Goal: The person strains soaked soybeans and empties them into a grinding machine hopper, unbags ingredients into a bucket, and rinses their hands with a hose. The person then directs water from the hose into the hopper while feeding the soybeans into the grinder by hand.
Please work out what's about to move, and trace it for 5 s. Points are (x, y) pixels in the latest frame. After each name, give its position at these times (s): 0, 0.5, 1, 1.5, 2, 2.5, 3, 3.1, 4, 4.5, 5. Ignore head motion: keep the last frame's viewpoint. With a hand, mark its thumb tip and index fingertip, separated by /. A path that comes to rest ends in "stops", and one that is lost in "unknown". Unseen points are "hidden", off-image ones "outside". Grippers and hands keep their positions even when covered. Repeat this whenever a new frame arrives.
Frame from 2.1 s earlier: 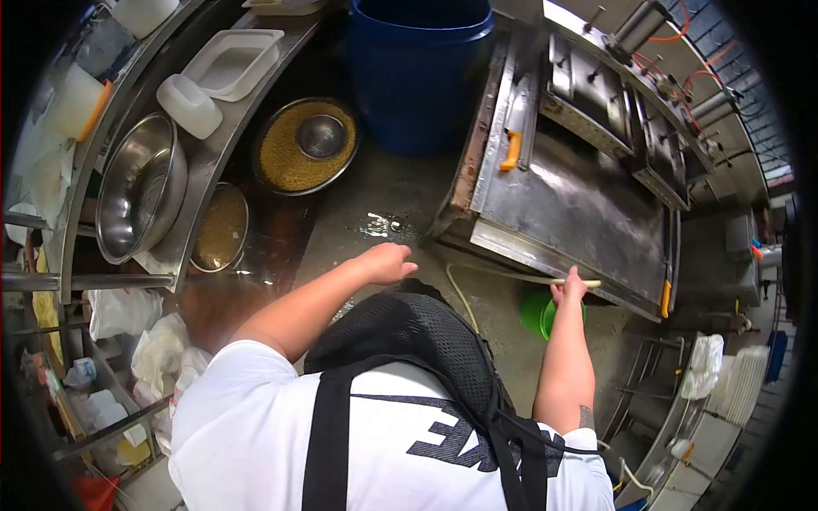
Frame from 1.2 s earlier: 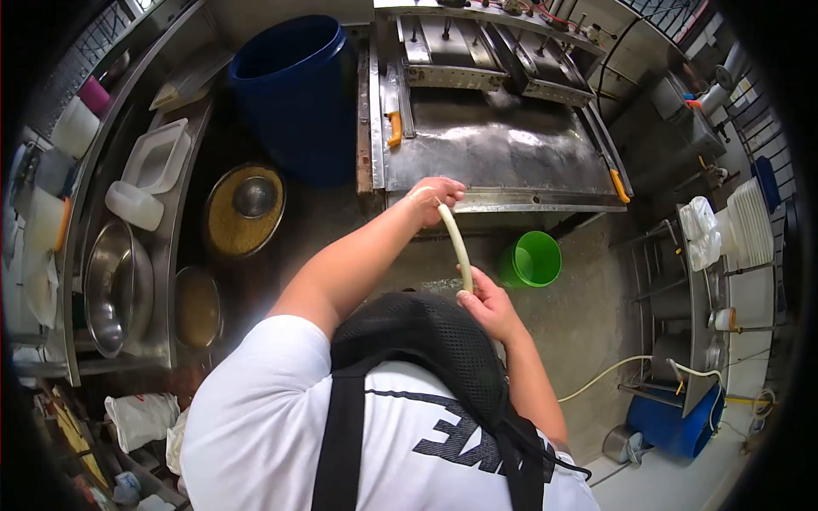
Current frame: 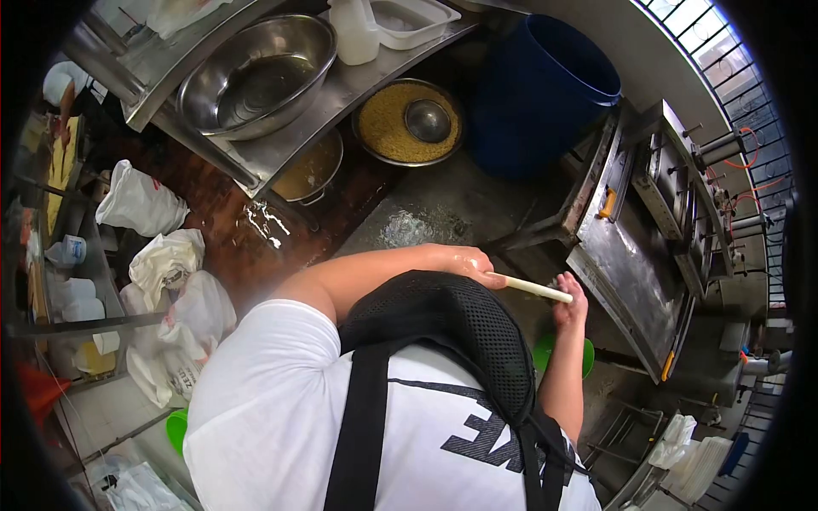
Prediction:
cream water hose: (524, 286) (505, 252) (506, 198) (546, 208) (545, 214) (514, 209) (483, 199) (479, 202) (458, 215) stops
left hand: (505, 285)/(480, 286) (481, 256)/(462, 259) (468, 203)/(457, 185) (195, 113)/(153, 152) (181, 112)/(181, 123) (179, 122)/(180, 135) (354, 175)/(350, 176) (354, 160)/(349, 159) (377, 134)/(377, 129) (369, 135)/(368, 128) (307, 98)/(293, 88)
right hand: (568, 276)/(568, 271) (564, 237)/(553, 232) (523, 178)/(530, 169) (556, 172)/(555, 167) (548, 170)/(547, 167) (523, 161)/(525, 160) (494, 153)/(500, 151) (490, 155)/(497, 153) (480, 165)/(489, 164) stops

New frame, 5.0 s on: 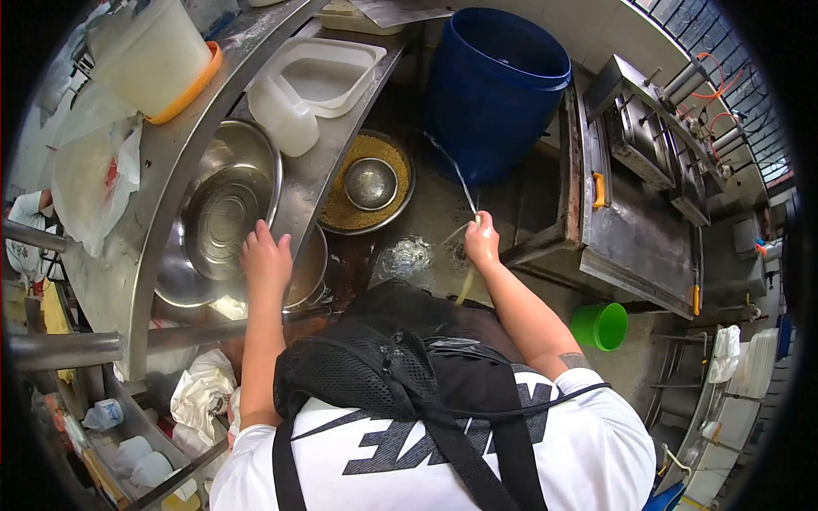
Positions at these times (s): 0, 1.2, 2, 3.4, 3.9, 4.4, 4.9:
cream water hose: (469, 277) (449, 265) (429, 256) (413, 267) (447, 266) (404, 258) (424, 266)
large empty steel basin: (222, 215) (236, 227) (232, 228) (226, 231) stops
left hand: (284, 234)/(263, 225) (307, 159)/(303, 158) (296, 258)/(282, 253) (290, 246)/(279, 235) (295, 246)/(283, 240) (288, 248)/(275, 243) (284, 248)/(272, 250)
right hand: (473, 222)/(479, 214) (366, 209)/(358, 192) (362, 185)/(359, 169) (310, 225)/(298, 212) (348, 209)/(342, 195) (310, 186)/(304, 170) (305, 223)/(293, 208)

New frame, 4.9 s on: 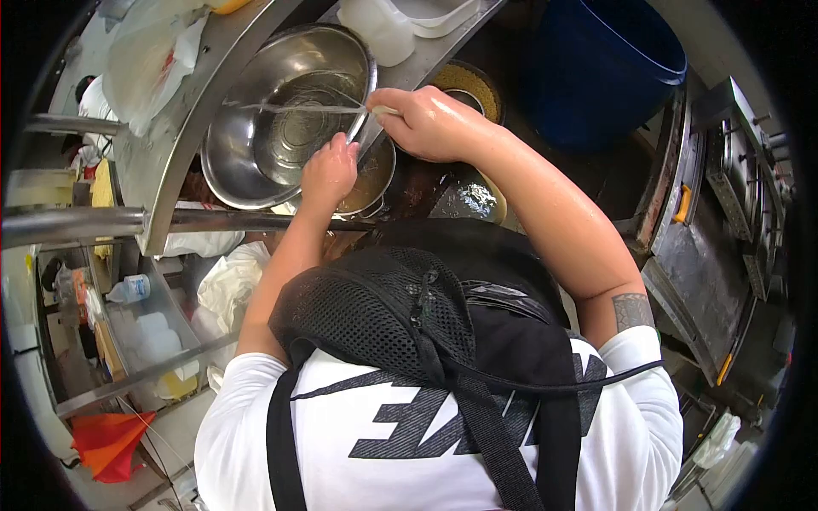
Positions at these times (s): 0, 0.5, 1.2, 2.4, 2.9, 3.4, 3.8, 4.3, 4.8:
cream water hose: (496, 198) (499, 201) (479, 199) (540, 209) (587, 234) (628, 252) (662, 248) (616, 334) (528, 407)
large empty steel basin: (291, 118) (282, 128) (284, 129) (305, 103) (301, 97) (326, 91) (326, 91) hidden hidden
left hand: (354, 146)/(341, 146) (360, 148)/(355, 149) (354, 139)/(354, 134) (362, 153)/(365, 118) (348, 146)/(345, 137) (437, 122)/(427, 98) (632, 218)/(632, 222) (631, 295)/(621, 271) (560, 405)/(571, 380)
right hand: (383, 118)/(373, 102) (395, 143)/(391, 129) (402, 130)/(399, 114) (525, 125)/(529, 115) (629, 188)/(628, 187) (673, 234)/(670, 234) (710, 264)/(704, 264) (600, 375)/(594, 366) (510, 433)/(509, 426)

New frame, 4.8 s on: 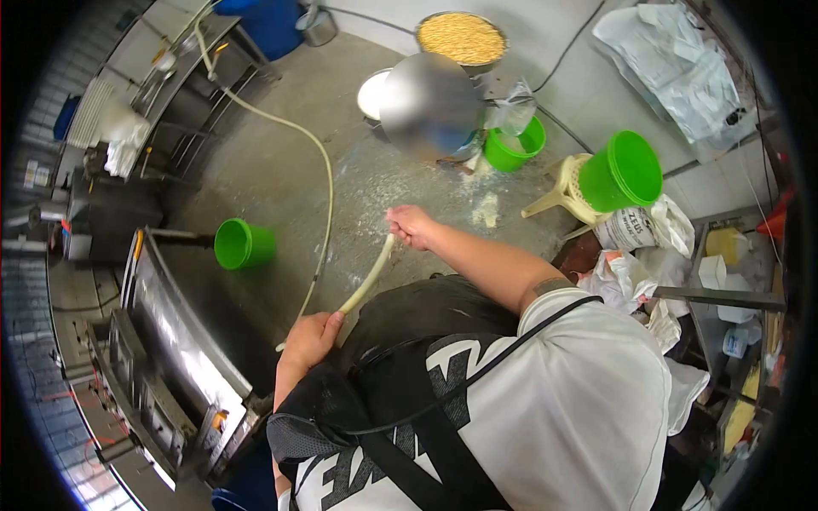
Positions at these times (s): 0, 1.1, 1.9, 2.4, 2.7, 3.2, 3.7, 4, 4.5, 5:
cream water hose: (372, 275) (442, 115) (503, 34) (532, 96) (523, 108) (527, 112) (542, 105) (575, 109) (596, 127) (602, 149)
left hand: (341, 315)/(331, 329) (419, 114)/(408, 133) (487, 30)/(488, 35) (510, 80)/(499, 89) (509, 85)/(497, 95) (514, 87)/(502, 97) (524, 85)/(511, 93) (547, 87)/(538, 95) (560, 80)/(551, 88) (569, 88)/(559, 98)
right hand: (386, 211)/(387, 218) (465, 99)/(469, 100) (529, 25)/(532, 34) (569, 104)/(568, 105) (544, 120)/(542, 122) (556, 131)/(553, 132) (576, 120)/(572, 121) (621, 126)/(616, 128) (642, 163)/(640, 165) (646, 193)/(643, 195)

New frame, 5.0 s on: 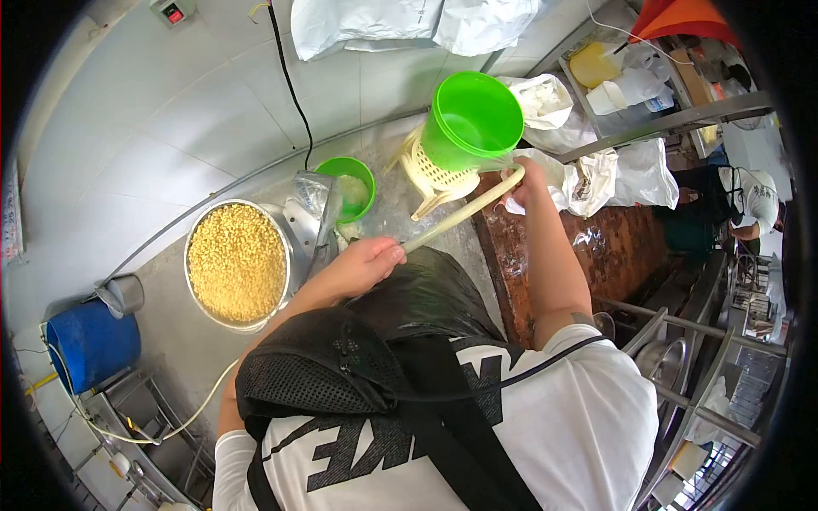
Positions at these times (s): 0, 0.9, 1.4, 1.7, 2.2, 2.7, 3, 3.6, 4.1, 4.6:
cream water hose: (463, 213) (494, 248) (501, 211) (458, 224) (410, 225) (397, 299) (308, 324) (161, 291) (145, 253) (162, 276)
large green plastic bucket: (472, 121) (472, 121) (472, 121) (480, 112) (471, 134) (463, 146) stops
left hand: (400, 250)/(400, 265) (426, 300)/(424, 305) (488, 269)/(480, 274) (447, 270)/(436, 254) (418, 277)/(412, 271) (365, 352)/(367, 345) (305, 373)/(306, 343) (180, 320)/(187, 324) (163, 286)/(170, 297) (180, 303)/(183, 313)
right hand: (514, 159)/(513, 163) (563, 176)/(558, 178) (523, 141)/(516, 144) (488, 153)/(492, 141) (485, 175)/(483, 167) (391, 206)/(387, 205) (354, 190)/(346, 185) (364, 197)/(367, 185) (329, 157)/(321, 163) (333, 31)/outside

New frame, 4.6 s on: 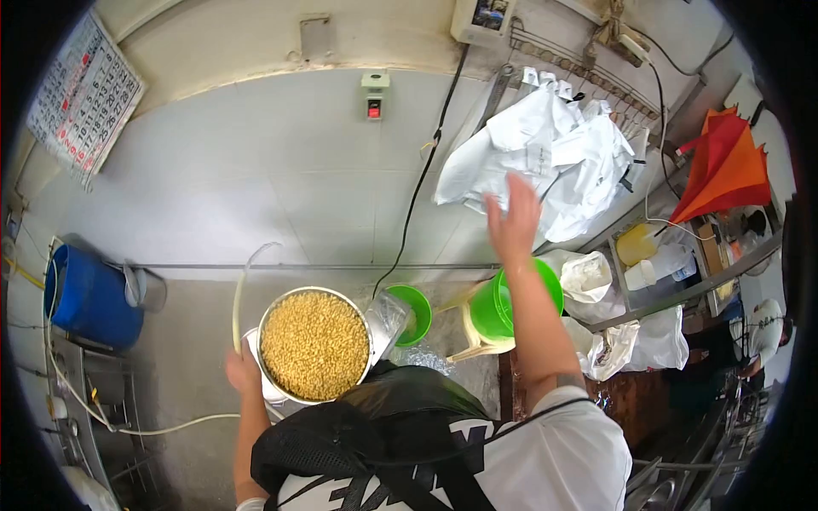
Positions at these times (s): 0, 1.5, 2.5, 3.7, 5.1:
cream water hose: (238, 307) (249, 346) (282, 306) (273, 304) (312, 275)
left hand: (245, 338)/(240, 349) (259, 373)/(262, 387) (292, 373)/(306, 366) (282, 369)/(294, 359) (288, 318)/(287, 323)
right hand: (489, 198)/(510, 177) (367, 314)/(363, 316) (349, 309)/(342, 311) (375, 322)/(366, 322) (423, 353)/(423, 356)

